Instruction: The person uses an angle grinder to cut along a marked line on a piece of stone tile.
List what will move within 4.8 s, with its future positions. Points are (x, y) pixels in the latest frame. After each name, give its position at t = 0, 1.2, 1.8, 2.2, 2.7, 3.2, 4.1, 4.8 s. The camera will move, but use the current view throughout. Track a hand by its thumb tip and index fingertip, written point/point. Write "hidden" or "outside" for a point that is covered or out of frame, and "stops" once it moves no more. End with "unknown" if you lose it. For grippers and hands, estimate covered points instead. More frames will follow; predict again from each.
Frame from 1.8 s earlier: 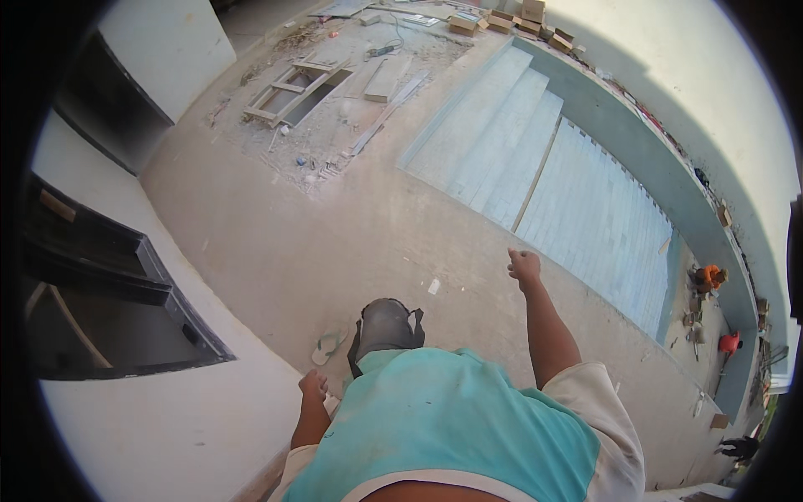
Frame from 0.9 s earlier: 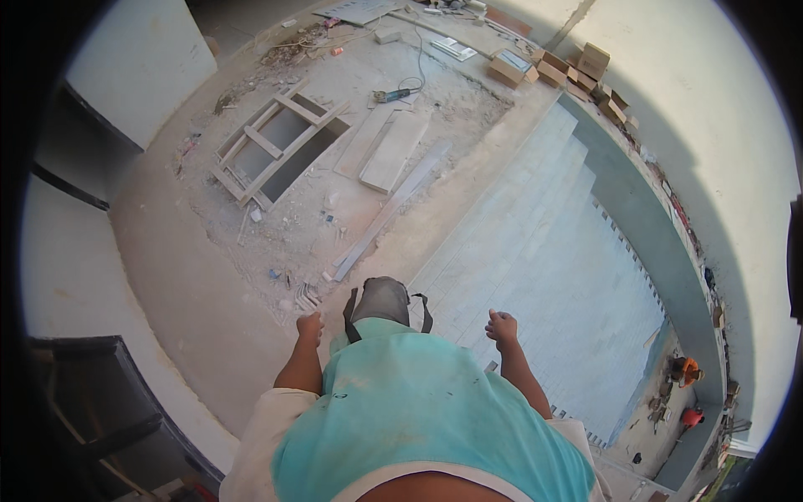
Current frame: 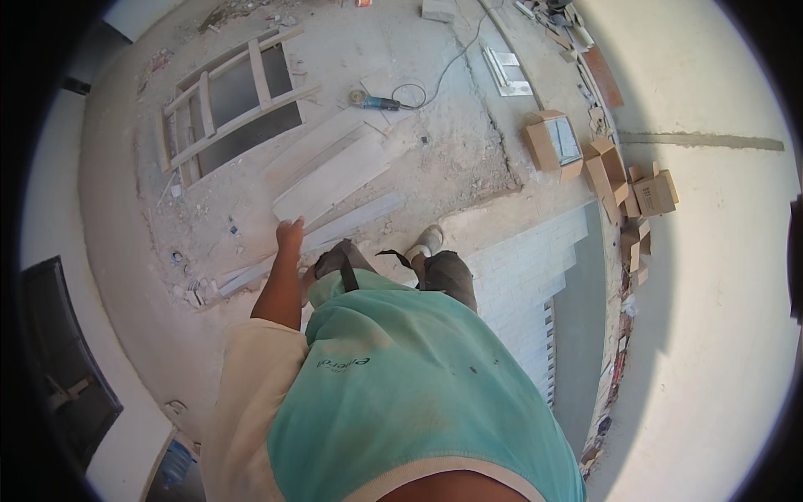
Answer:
teal corded angle grinder: (376, 102) (376, 102) (376, 102) (376, 102) (370, 103) (360, 122) (328, 174) (321, 170)
left hand: (303, 217)/(300, 224) (480, 189)/(463, 199) (441, 203)/(421, 211) (356, 173)/(350, 181) (363, 130)/(355, 134) (350, 127)/(348, 134) (333, 177)/(326, 188) (343, 165)/(343, 167)
right hand: (462, 367)/(462, 374) (455, 87)/(457, 85) (439, 91)/(442, 88) (407, 103)/(406, 93) (387, 110)/(386, 94) (371, 119)/(369, 115) (337, 173)/(330, 173) (328, 176)/(325, 170)

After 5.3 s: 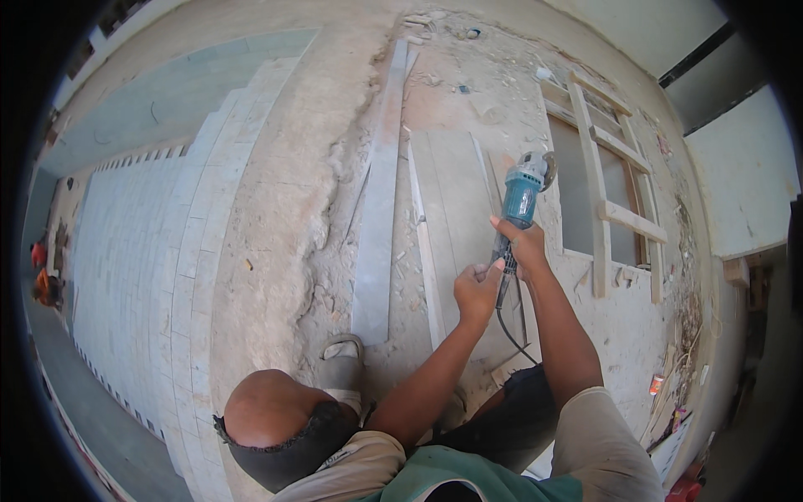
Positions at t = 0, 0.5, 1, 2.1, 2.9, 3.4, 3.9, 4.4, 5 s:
teal corded angle grinder: (521, 201) (506, 199) (441, 156) (410, 138) (409, 138) (410, 139) (411, 143) (411, 147) (411, 150)
left hand: (500, 262)/(490, 270) (487, 263)/(467, 267) (441, 279)/(420, 267) stops
right hand: (495, 220)/(504, 225) (484, 221)/(495, 226) (422, 188)/(435, 190) (390, 165)/(409, 170) (390, 165)/(408, 170) (390, 166)/(409, 171) (389, 170)/(408, 176) (390, 174)/(409, 179) (391, 177)/(410, 182)

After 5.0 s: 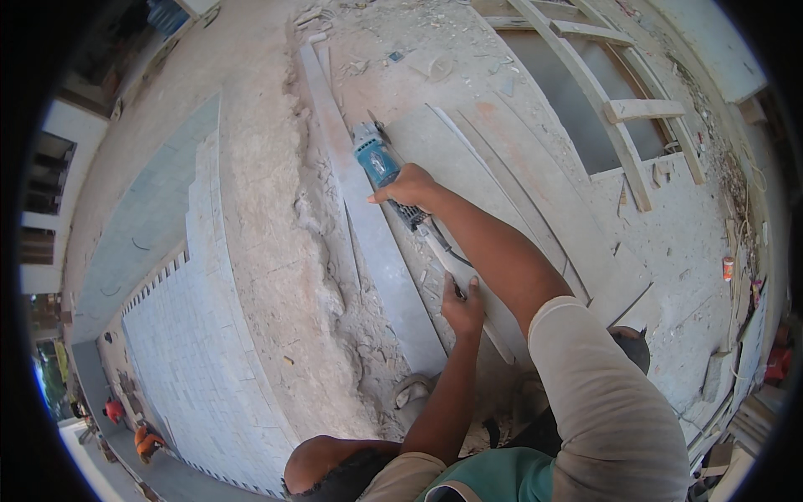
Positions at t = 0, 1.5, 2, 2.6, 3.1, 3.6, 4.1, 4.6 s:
teal corded angle grinder: (378, 164) (388, 179) (391, 182) (395, 186) (398, 191) (403, 196) (405, 199) (409, 204)
left hand: (473, 279)/(447, 273) (469, 282)/(443, 274) (470, 279)/(443, 272) (477, 296)/(464, 282) (477, 295)/(463, 282) (478, 293)/(463, 283) (481, 303)/(470, 293) (483, 302)/(468, 292)
right hand: (373, 203)/(398, 192) (384, 219)/(410, 206) unknown

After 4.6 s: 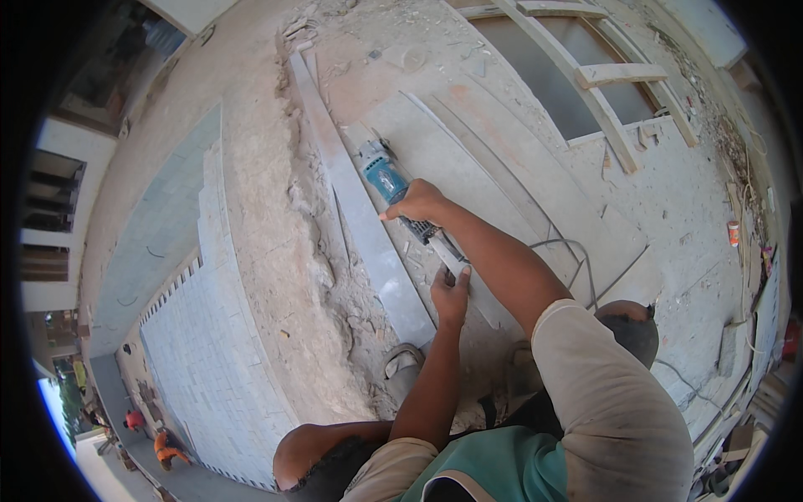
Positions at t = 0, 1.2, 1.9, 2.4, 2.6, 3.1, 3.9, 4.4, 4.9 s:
teal corded angle grinder: (386, 179) (394, 188) (399, 195) (402, 198) (403, 199) (405, 202) (409, 208) (413, 213) (416, 216)
left hand: (467, 270)/(454, 262) (473, 278)/(461, 269) (472, 279)/(459, 270) (472, 279)/(459, 269) (471, 280)/(459, 269) (476, 287)/(469, 282) (474, 286)/(466, 276) (472, 287)/(461, 277) (473, 287)/(466, 283)
right hand: (386, 221)/(412, 206) (394, 228)/(417, 214) (400, 236)/(423, 225) (404, 242)/(426, 226) (405, 243)/(427, 228) (407, 245)/(431, 231) (412, 252)/(435, 236) (416, 258)/(439, 241) (419, 262)/(441, 244)

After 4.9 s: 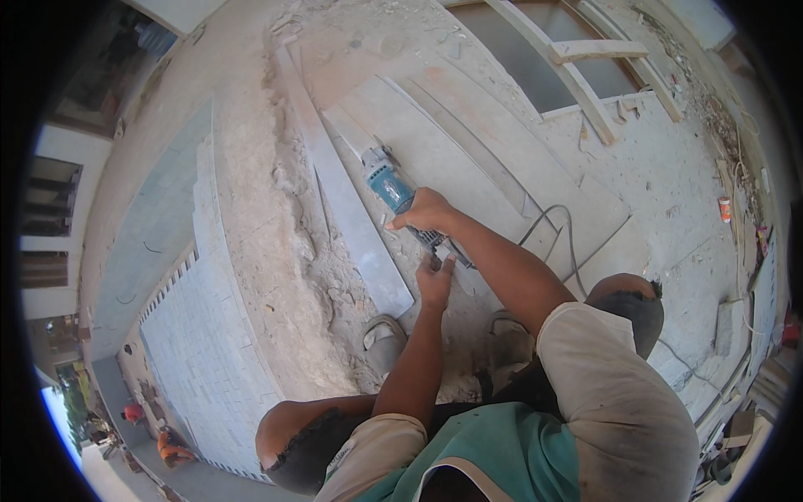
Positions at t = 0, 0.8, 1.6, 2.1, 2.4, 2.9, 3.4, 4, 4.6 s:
teal corded angle grinder: (390, 188) (398, 129) (551, 87) (558, 141) (457, 175) (397, 191) stops
left hand: (450, 258)/(445, 255) (458, 252)/(441, 248) (468, 249)/(452, 248) (481, 265)/(456, 255) (475, 264)/(452, 255) (470, 267)/(448, 255) stops
right hand: (393, 230)/(416, 215) (398, 169)/(416, 161) (537, 115)/(550, 123) (536, 176)/(551, 175) (447, 216)/(465, 202) (400, 232)/(421, 210) (397, 236)/(421, 215) stops

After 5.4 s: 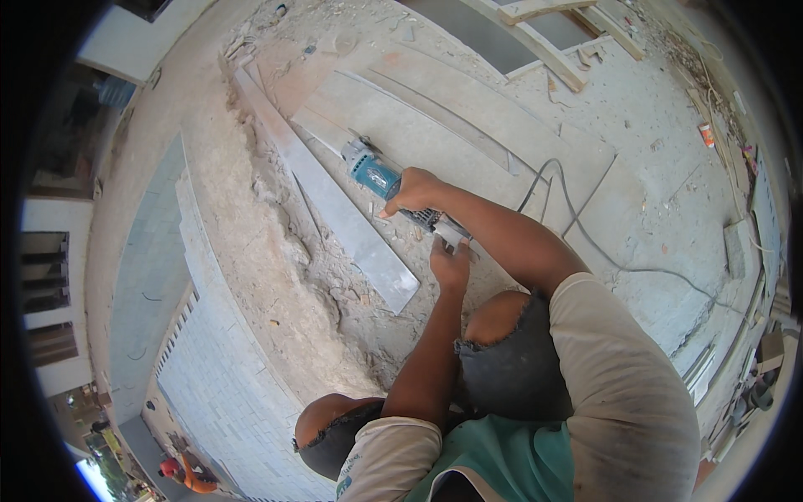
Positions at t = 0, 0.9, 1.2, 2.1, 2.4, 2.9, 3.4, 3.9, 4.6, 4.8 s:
teal corded angle grinder: (378, 177) (380, 180) (380, 180) (387, 184) (388, 185) (392, 187) (393, 189) (397, 193) stops
right hand: (387, 217)/(410, 200) (391, 221)/(412, 204) (391, 221)/(414, 205) (397, 226)/(419, 209) (398, 227)/(420, 210) (403, 230)/(425, 213) (405, 233)/(427, 214) (410, 236)/(429, 219) (414, 239)/(434, 222) (415, 241)/(434, 223)

